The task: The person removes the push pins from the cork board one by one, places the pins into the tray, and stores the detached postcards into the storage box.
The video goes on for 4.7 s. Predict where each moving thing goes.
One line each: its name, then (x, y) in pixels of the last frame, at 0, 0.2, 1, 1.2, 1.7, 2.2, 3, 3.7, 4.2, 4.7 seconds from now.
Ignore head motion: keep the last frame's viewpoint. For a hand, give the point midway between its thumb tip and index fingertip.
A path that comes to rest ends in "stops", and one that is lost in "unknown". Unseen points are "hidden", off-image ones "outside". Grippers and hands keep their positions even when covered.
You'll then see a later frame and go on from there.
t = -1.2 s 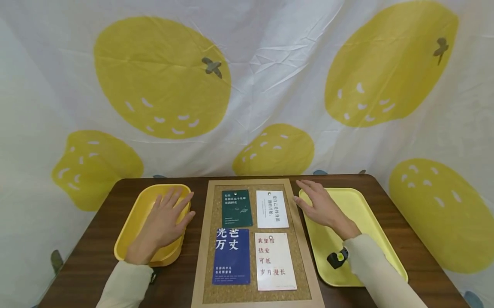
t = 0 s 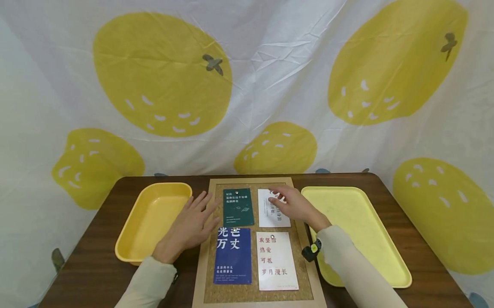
left hand: (225, 206) (228, 207) (236, 210) (237, 211) (240, 214) (243, 217) unknown
right hand: (269, 192) (267, 193) (258, 193) (256, 193) (251, 193) (244, 191) (239, 189) stops

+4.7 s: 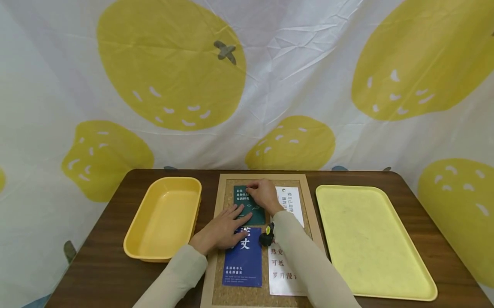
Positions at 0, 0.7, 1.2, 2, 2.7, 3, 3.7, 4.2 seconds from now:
small metal push pin: (248, 189) (248, 189) (247, 189) (247, 189) (247, 189) (247, 189) (253, 182) (269, 177)
right hand: (249, 186) (249, 186) (249, 187) (250, 187) (249, 186) (250, 185) (256, 179) (270, 175)

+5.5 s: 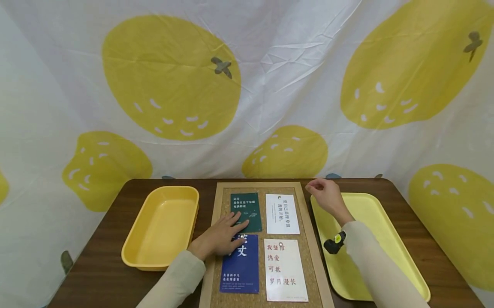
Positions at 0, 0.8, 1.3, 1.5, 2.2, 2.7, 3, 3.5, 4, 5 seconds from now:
small metal push pin: (307, 188) (326, 200) (332, 209) (332, 210) (332, 210) (333, 211) hidden hidden hidden (334, 212)
right hand: (307, 185) (323, 196) (329, 203) (329, 204) (330, 204) (329, 203) (329, 202) (320, 199) (309, 197) (276, 197)

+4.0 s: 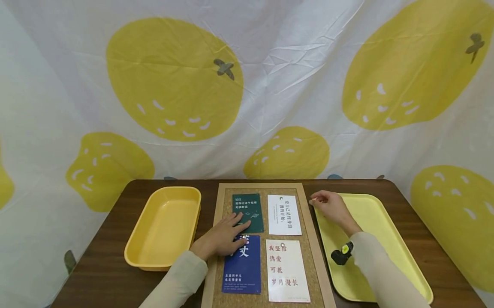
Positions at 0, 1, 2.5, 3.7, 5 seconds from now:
right hand: (310, 198) (278, 198) (259, 199) stops

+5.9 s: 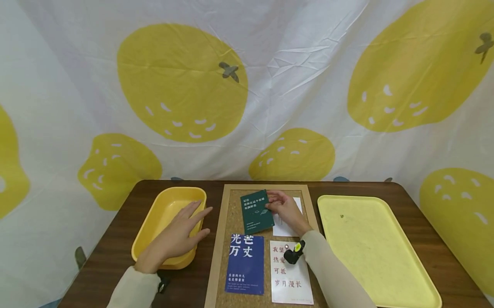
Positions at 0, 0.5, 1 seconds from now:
left hand: (215, 216) (185, 216) (171, 218)

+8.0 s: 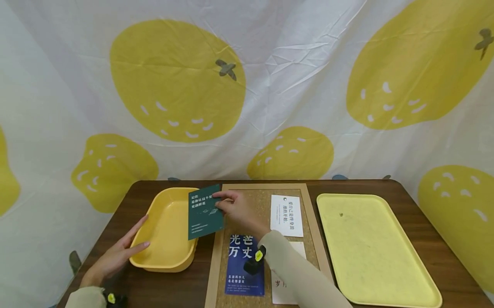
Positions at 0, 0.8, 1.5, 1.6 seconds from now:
dark green postcard: (205, 211) (185, 219) stops
right hand: (219, 197) (201, 204) stops

